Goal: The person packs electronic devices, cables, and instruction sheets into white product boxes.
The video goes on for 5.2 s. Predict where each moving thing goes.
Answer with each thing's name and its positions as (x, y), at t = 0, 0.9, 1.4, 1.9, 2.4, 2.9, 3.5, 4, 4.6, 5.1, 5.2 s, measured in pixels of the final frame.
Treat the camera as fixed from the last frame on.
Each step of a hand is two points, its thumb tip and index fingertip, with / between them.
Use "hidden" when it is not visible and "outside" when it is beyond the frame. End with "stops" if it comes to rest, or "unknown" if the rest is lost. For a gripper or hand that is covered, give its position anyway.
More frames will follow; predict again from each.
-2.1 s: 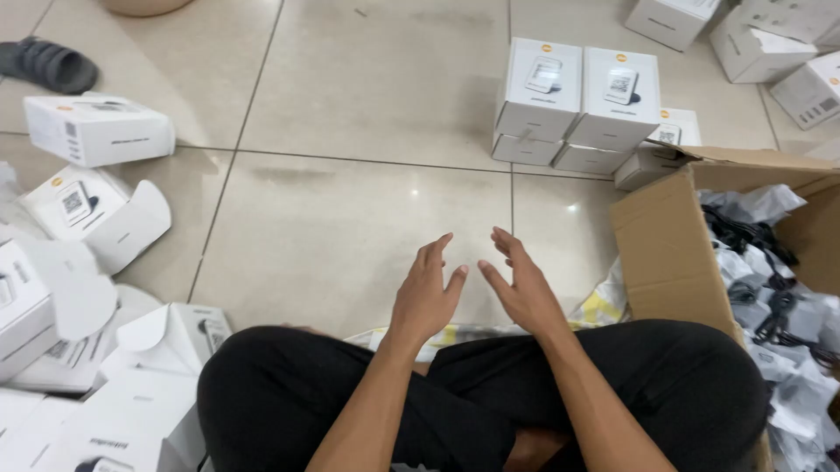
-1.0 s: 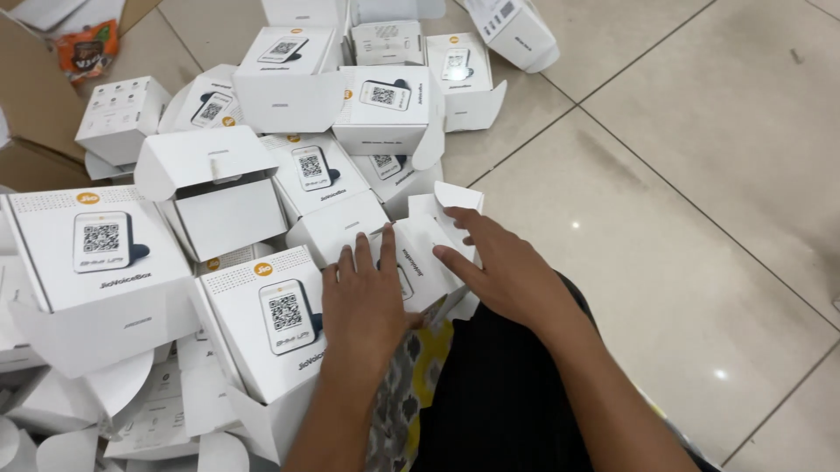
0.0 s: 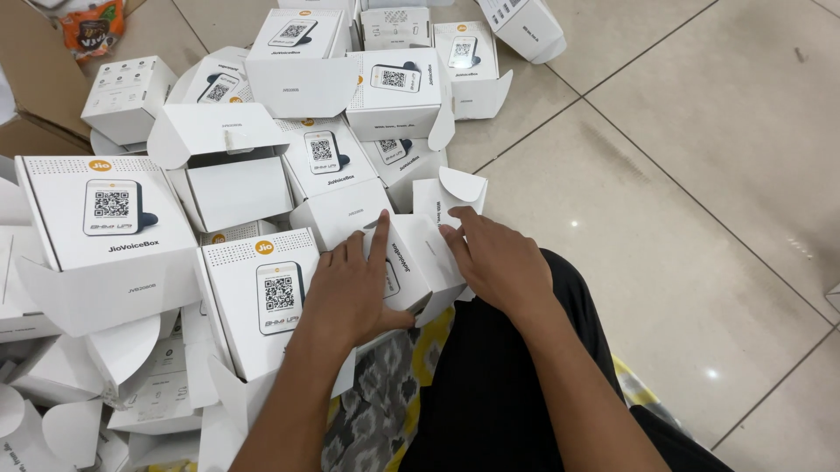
white product box with hinged lid: (413, 266) (403, 254) (383, 248) (556, 191) outside (814, 327) outside outside (809, 350) (825, 342) (802, 339)
left hand: (412, 328)/(376, 214) (403, 317)/(356, 200) (366, 329)/(319, 165) (500, 328)/(486, 61) (801, 324)/outside (757, 359)/outside (747, 333)/(829, 298) (753, 357)/(780, 285) (722, 327)/(768, 283) (718, 339)/(741, 292) (724, 346)/(740, 298)
right hand: (445, 229)/(455, 216) (413, 342)/(409, 334) (427, 350)/(421, 316) (525, 355)/(518, 309) (773, 355)/(803, 340) (775, 403)/(781, 384) outside outside (837, 397)/outside outside outside

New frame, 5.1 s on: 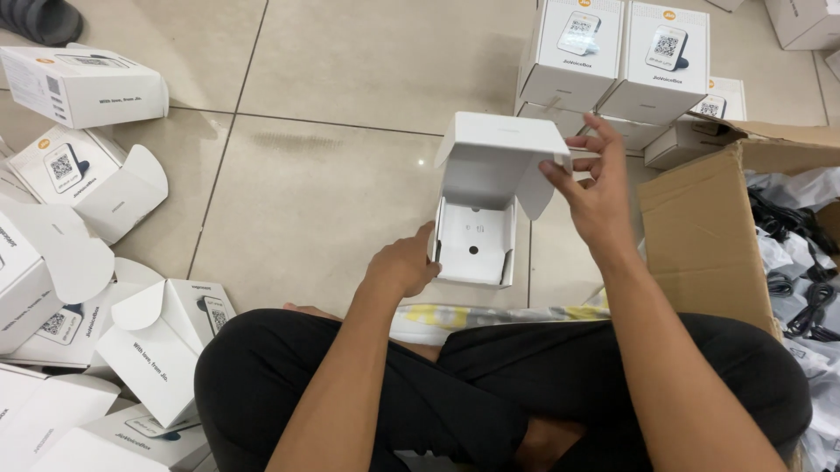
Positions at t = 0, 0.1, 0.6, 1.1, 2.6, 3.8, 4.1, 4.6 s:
left hand: (433, 269)/(426, 217) (439, 273)/(428, 223) (441, 283)/(428, 228) (440, 289)/(428, 231) (439, 226)/(424, 213) (437, 265)/(422, 210) (439, 237)/(425, 217) (432, 219)/(427, 189)
right hand: (540, 174)/(578, 119) (553, 148)/(599, 107) (526, 196)/(530, 183) (510, 208)/(526, 174) (482, 272)/(474, 236) (509, 202)/(523, 186) (508, 201)/(512, 190) (502, 206)/(505, 183)

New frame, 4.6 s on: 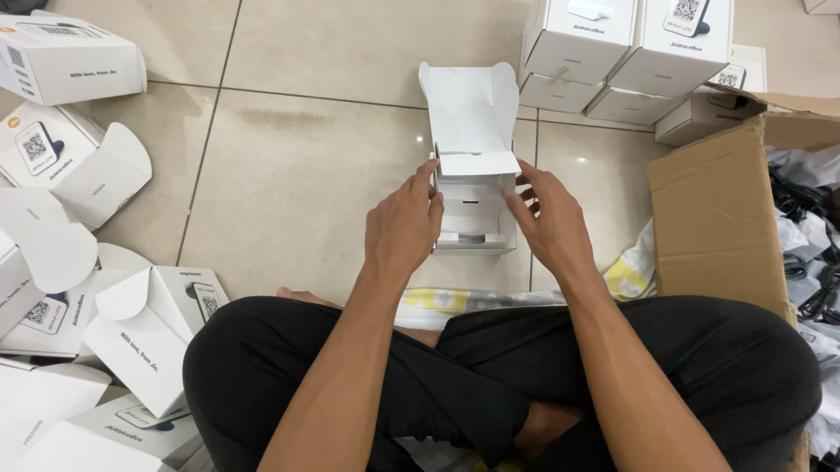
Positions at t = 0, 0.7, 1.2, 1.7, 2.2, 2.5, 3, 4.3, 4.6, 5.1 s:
adapter in translucent wrapper: hidden hidden hidden hidden hidden hidden hidden (816, 331) (831, 331) outside
left hand: (436, 200)/(432, 167) (437, 197)/(429, 167) (481, 259)/(473, 197) (484, 262)/(479, 240) (440, 206)/(424, 220) (440, 213)/(422, 220) (496, 225)/(481, 196) (784, 258)/(775, 266) (779, 256)/(779, 243) outside
right hand: (512, 187)/(515, 161) (513, 191)/(522, 165) (514, 191)/(523, 162) (505, 198)/(520, 162) (509, 207)/(516, 172) (517, 215)/(526, 181) (581, 240)/(598, 198) (823, 357)/(828, 313) (836, 355)/outside outside

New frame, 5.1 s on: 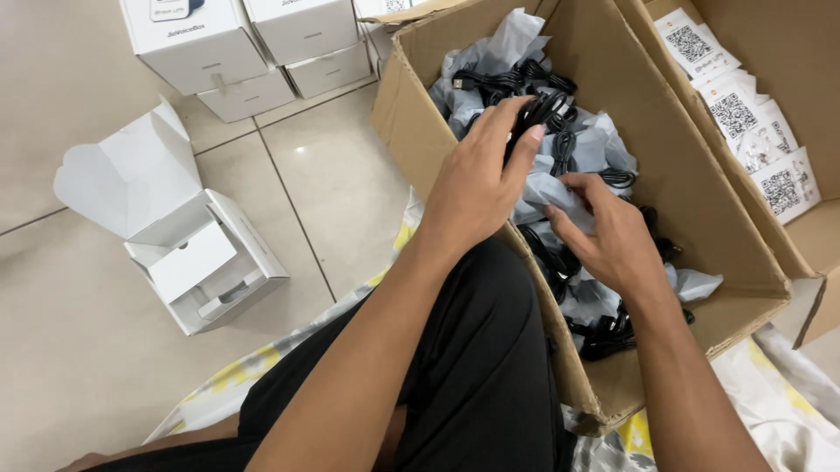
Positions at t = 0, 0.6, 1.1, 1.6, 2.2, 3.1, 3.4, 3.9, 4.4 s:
coiled black cable: (532, 121) (207, 298) (189, 314) (195, 293) (168, 279) (222, 276) (224, 280) (216, 286) (234, 296)
adapter in translucent wrapper: (551, 201) (477, 195) (208, 233) (210, 262) (203, 271) (208, 264) (215, 264) (216, 268) (224, 276)
left hand: (537, 131)/(529, 96) (187, 302)/(206, 273) (178, 335)/(172, 313) (185, 316)/(177, 295) (154, 303)/(143, 286) (197, 300)/(201, 281) (201, 304)/(209, 289) (216, 306)/(210, 296) (191, 313)/(187, 299)
right hand: (550, 211)/(568, 182) (484, 223)/(496, 185) (193, 262)/(211, 225) (193, 284)/(198, 251) (208, 290)/(174, 267) (223, 289)/(199, 262) (237, 288)/(215, 277) (228, 295)/(219, 281) (213, 312)/(194, 274)

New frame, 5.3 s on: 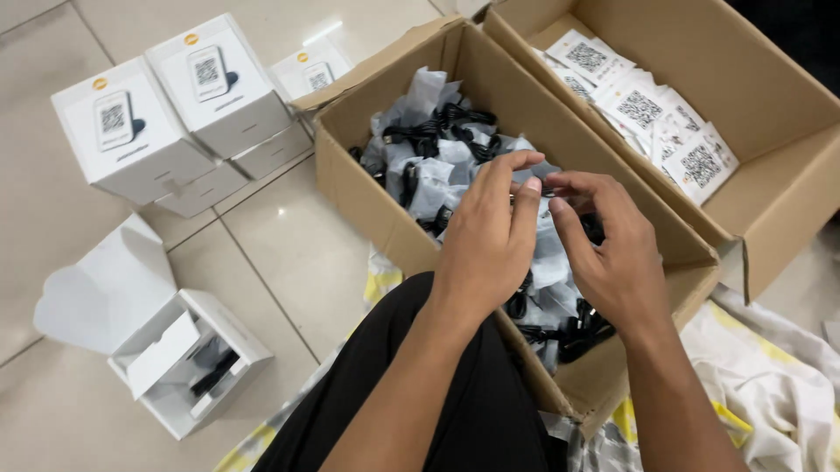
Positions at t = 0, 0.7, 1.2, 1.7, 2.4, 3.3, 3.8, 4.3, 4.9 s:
white QR code card: (639, 109) (639, 109) (641, 93) (634, 88) (526, 169) (179, 404) (172, 355) (202, 343) (196, 295)
left hand: (533, 182)/(538, 162) (638, 172)/(624, 137) (634, 166)/(618, 133) (625, 167)/(610, 135) (477, 186)/(507, 180) (127, 425)/(140, 402) (127, 411)/(135, 394) (175, 408)/(211, 404) (97, 404)/(131, 408)
right hand: (556, 200)/(554, 175) (658, 116)/(664, 107) (621, 128)/(648, 90) (660, 76)/(664, 81) (576, 190)/(552, 162) (192, 359)/(197, 343) (225, 328)/(222, 296) (231, 339)/(232, 298) (233, 308)/(230, 279)

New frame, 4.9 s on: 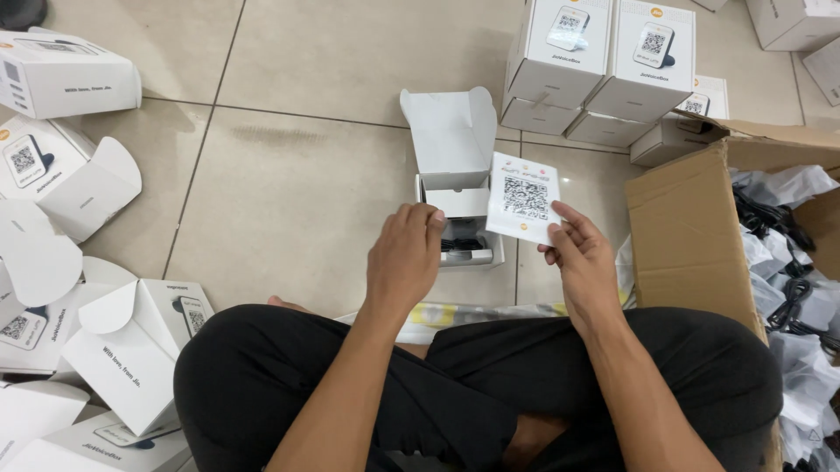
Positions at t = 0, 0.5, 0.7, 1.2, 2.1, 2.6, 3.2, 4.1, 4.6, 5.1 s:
white QR code card: (524, 198) (561, 213) (537, 217) (520, 216) (514, 214) (514, 212) (515, 210) (284, 268) (522, 165) (512, 203)
left hand: (443, 215)/(436, 234) (445, 216)/(436, 206) (441, 213)/(438, 216) (446, 266)/(445, 233) (440, 259)/(430, 226) (430, 219)/(429, 217) (446, 240)/(444, 201) (430, 250)/(437, 230) (434, 242)/(426, 214) (429, 218)/(418, 237)
right hand: (551, 227)/(549, 206) (574, 232)/(559, 214) (526, 235)/(531, 226) (510, 252)/(514, 239) (505, 251)/(506, 236) (503, 253)/(505, 238) (502, 253)/(507, 238) (290, 445)/(319, 301) (538, 208)/(534, 188) (500, 218)/(506, 213)

